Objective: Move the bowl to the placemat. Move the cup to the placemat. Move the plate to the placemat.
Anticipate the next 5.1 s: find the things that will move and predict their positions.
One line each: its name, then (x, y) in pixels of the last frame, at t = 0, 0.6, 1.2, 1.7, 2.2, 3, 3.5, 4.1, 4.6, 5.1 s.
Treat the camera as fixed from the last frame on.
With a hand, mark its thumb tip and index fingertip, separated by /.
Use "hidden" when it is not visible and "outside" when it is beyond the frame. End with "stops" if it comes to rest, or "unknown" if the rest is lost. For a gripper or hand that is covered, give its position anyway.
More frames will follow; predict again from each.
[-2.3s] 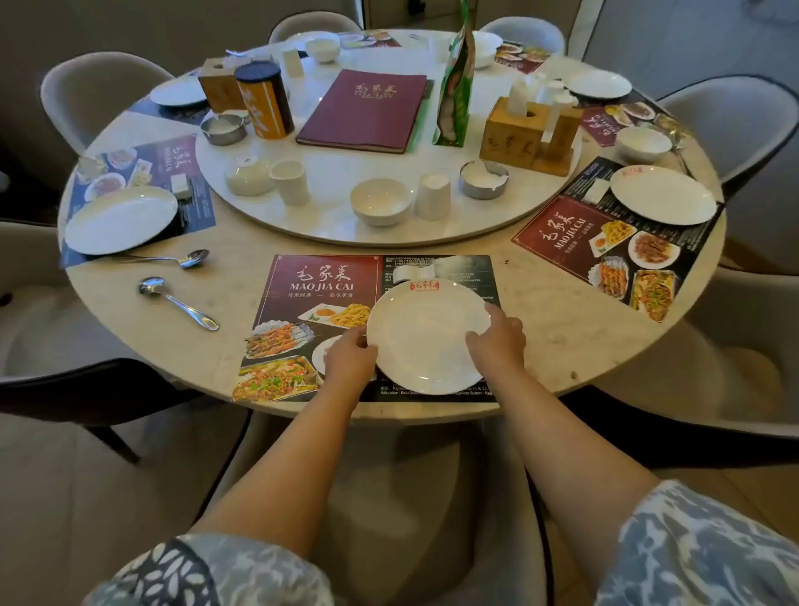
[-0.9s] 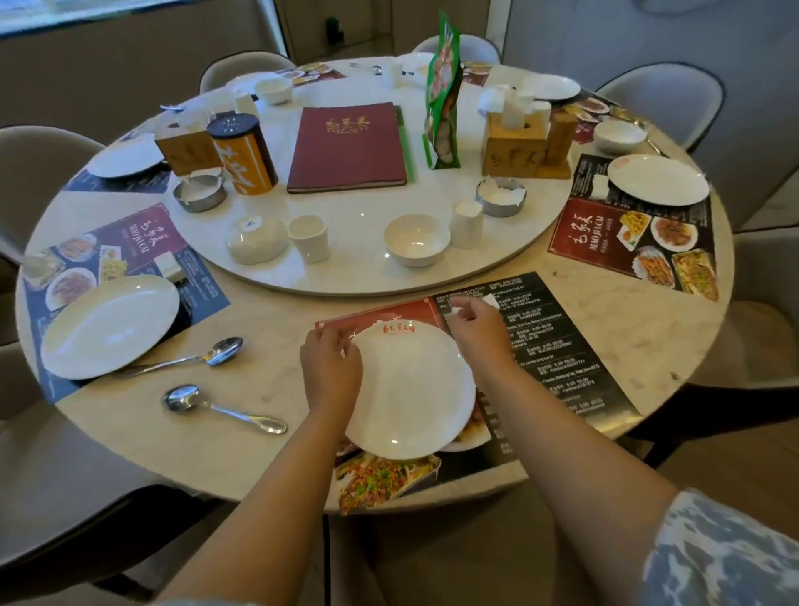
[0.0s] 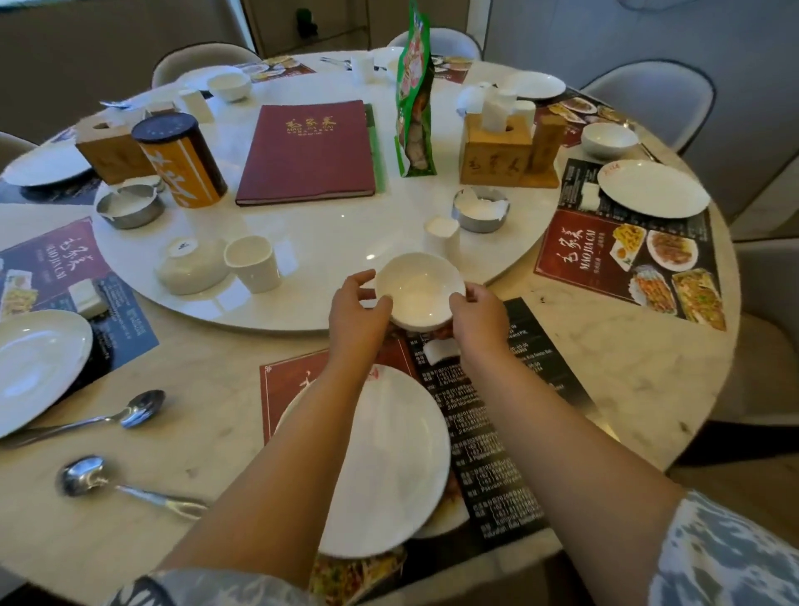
small white bowl: (419, 291) (507, 404) (507, 408) (507, 408) (507, 408) (507, 408) (507, 408) (507, 408) (507, 408) hidden
small white cup: (442, 240) (442, 240) (442, 240) (432, 235) (450, 241) (515, 308) (520, 311) (508, 320) (508, 320) hidden
left hand: (385, 293)/(373, 268) (479, 410)/(462, 388) (419, 320)/(419, 303) (416, 295)/(395, 269) (413, 260)/(423, 262) (489, 278)/(509, 288) (480, 295)/(495, 290) (195, 486)/(224, 467) outside outside
right hand: (457, 295)/(457, 282) (559, 396)/(548, 375) (491, 309)/(483, 296) (422, 248)/(435, 207) (445, 246)/(470, 209) (493, 335)/(535, 297) (501, 331)/(548, 283) (275, 503)/(277, 480) outside (30, 378)/(52, 361)

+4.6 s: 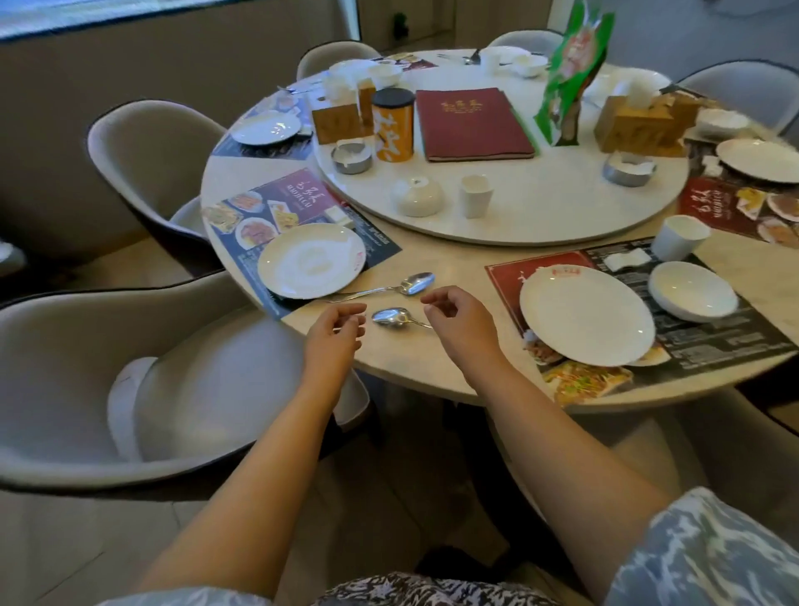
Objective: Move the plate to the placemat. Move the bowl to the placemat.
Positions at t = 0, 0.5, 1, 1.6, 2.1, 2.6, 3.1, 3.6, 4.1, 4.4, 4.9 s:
white plate with red logo: (312, 260) (318, 271) (318, 277) (277, 220) (273, 212) (269, 206) stops
small white bowl: (418, 195) (418, 195) (418, 195) (418, 195) (418, 195) (418, 195) (411, 193) (378, 183) (301, 239) (297, 249) (302, 242)
left hand: (350, 316)/(363, 304) (268, 270)/(264, 256) (252, 269)/(255, 257) (226, 222)/(221, 219) (232, 217)/(221, 214) (318, 205)/(326, 199) (382, 211)/(380, 196) (356, 191)/(361, 167) (278, 226)/(275, 226) (267, 232)/(269, 237) (270, 231)/(271, 223)
right hand: (429, 305)/(420, 298) (360, 252)/(361, 246) (353, 249)/(349, 239) (306, 188)/(305, 183) (303, 189)/(301, 178) (359, 195)/(356, 182) (395, 205)/(421, 168) (364, 185)/(386, 169) (323, 213)/(323, 222) (317, 232)/(322, 239) (328, 234)/(332, 237)

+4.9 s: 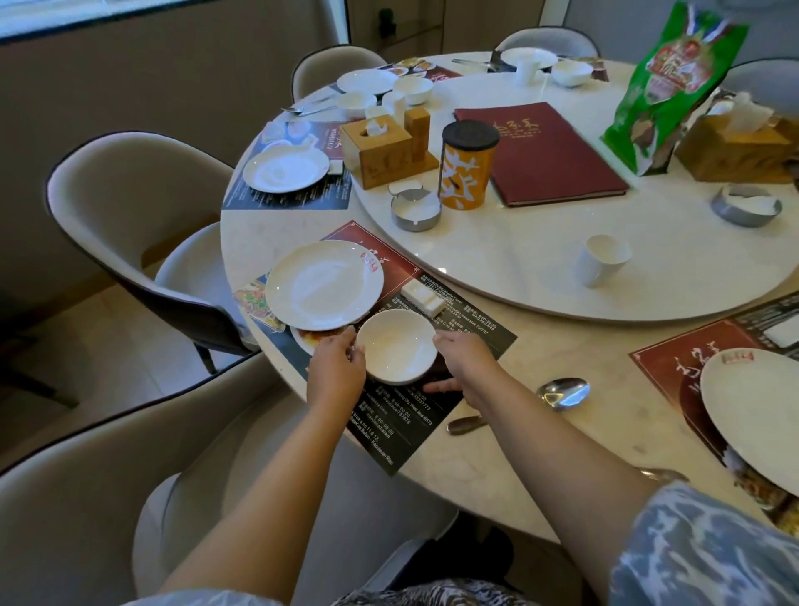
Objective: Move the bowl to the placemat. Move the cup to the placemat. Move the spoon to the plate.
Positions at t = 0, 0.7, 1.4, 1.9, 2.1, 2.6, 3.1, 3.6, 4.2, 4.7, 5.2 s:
small white cup: (602, 260) (602, 260) (522, 282) (467, 319) stops
metal spoon: (655, 474) (655, 474) (655, 474) (655, 474) (655, 474) (655, 474) (633, 468) outside (781, 448) outside outside
left hand: (359, 341)/(351, 324) (555, 271)/(561, 251) (483, 252)/(507, 262) (444, 280)/(462, 301) (449, 284)/(452, 298) (528, 435)/(539, 413) (558, 451)/(558, 425) (761, 444)/(749, 401) (774, 452)/(749, 408) (541, 427)/(549, 406) (496, 418)/(486, 410)
right hand: (436, 338)/(432, 334) (601, 275)/(635, 254) (517, 290)/(543, 269) (460, 337)/(485, 309) (460, 340)/(486, 307) (588, 426)/(579, 418) (616, 468)/(610, 462) outside outside (662, 456)/(651, 445) (552, 476)/(550, 444)

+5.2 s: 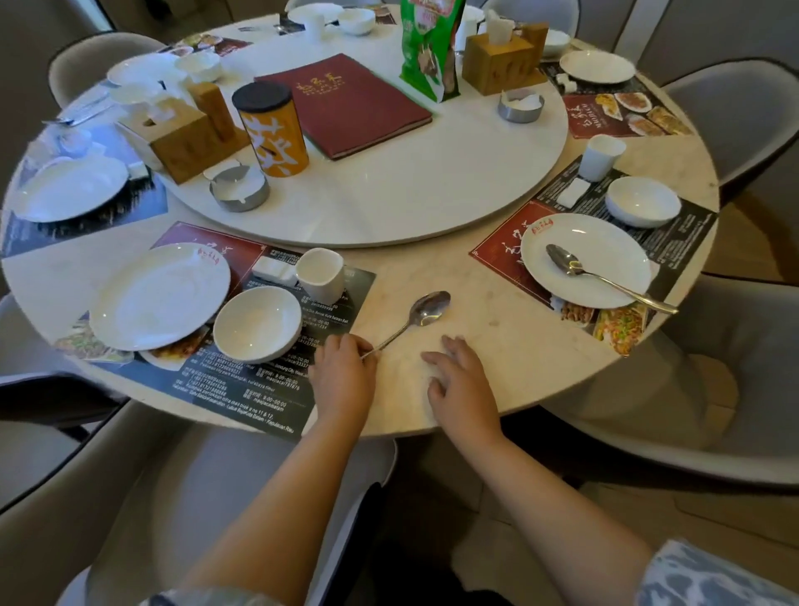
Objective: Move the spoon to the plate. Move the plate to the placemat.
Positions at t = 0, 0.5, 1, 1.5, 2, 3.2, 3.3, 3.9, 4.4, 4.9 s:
metal spoon: (393, 336) (356, 353) (157, 349) (142, 327) (137, 320) (152, 323) stops
white plate with red logo: (70, 189) (70, 189) (70, 189) (70, 189) (70, 189) (70, 189) (70, 189) (70, 189) (67, 190) (60, 154)
left hand: (373, 349)/(364, 347) (332, 383)/(338, 375) (123, 394)/(114, 382) (106, 365)/(95, 360) (95, 359)/(94, 347) outside outside outside (17, 187)/(39, 169) (10, 158)/(29, 141)
right hand: (432, 374)/(424, 350) (396, 407)/(384, 381) (212, 406)/(192, 398) (158, 368)/(154, 344) (154, 372)/(146, 349) outside outside (23, 217)/(18, 205) (91, 204)/(109, 197) (94, 164)/(93, 159)

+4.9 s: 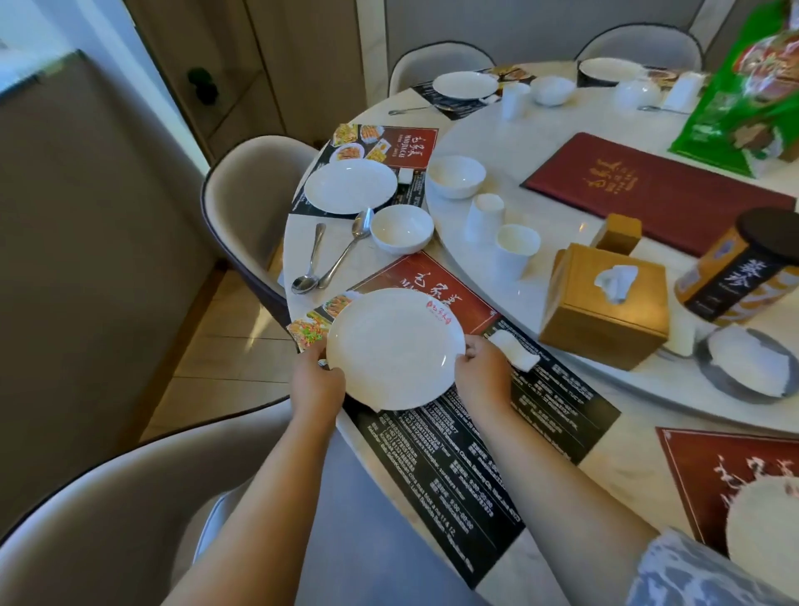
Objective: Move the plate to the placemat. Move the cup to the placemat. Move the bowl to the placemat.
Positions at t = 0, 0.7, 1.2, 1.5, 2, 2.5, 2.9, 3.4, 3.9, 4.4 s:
small white cup: (514, 251) (514, 251) (508, 245) (508, 245) (529, 338) (571, 397) (572, 394) (578, 398) stops
left hand: (329, 374)/(329, 336) (392, 312)/(394, 292) (492, 249)/(499, 235) (481, 246)/(496, 234) (472, 324)/(507, 320) (527, 379)/(559, 378) (536, 395)/(559, 379) (408, 313)/(421, 302) (375, 234)/(369, 227) (379, 247)/(371, 233)
right hand: (466, 357)/(451, 347) (487, 292)/(485, 273) (519, 253)/(523, 217) (500, 254)/(525, 216) (514, 353)/(551, 298) (557, 413)/(600, 368) (565, 419)/(597, 373) (455, 321)/(448, 303) (415, 231)/(433, 215) (423, 246)/(442, 220)

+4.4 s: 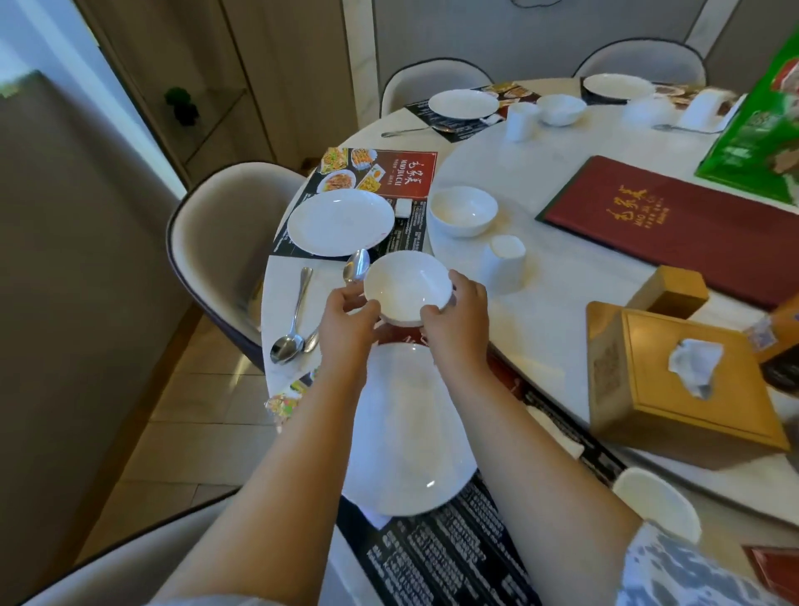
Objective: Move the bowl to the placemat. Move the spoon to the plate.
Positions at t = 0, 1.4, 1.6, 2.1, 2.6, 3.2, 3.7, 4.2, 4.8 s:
small white bowl: (407, 287) (533, 573) stops
metal spoon: (296, 317) (296, 317) (296, 317) (296, 317) (296, 317) (296, 317) (288, 326) (291, 291) (332, 414)
left hand: (377, 307)/(367, 288) outside/(464, 574) outside/(418, 605) outside/(215, 605) (145, 427)/(153, 426) (211, 313)/(224, 313) (296, 311)/(306, 311) (304, 309)/(301, 305) (345, 349)/(376, 342)
right hand: (431, 305)/(452, 271) outside/(596, 599) outside outside (218, 499)/(207, 484) (240, 378)/(239, 364) (275, 377)/(275, 360) (279, 347)/(272, 340) (322, 449)/(337, 440)

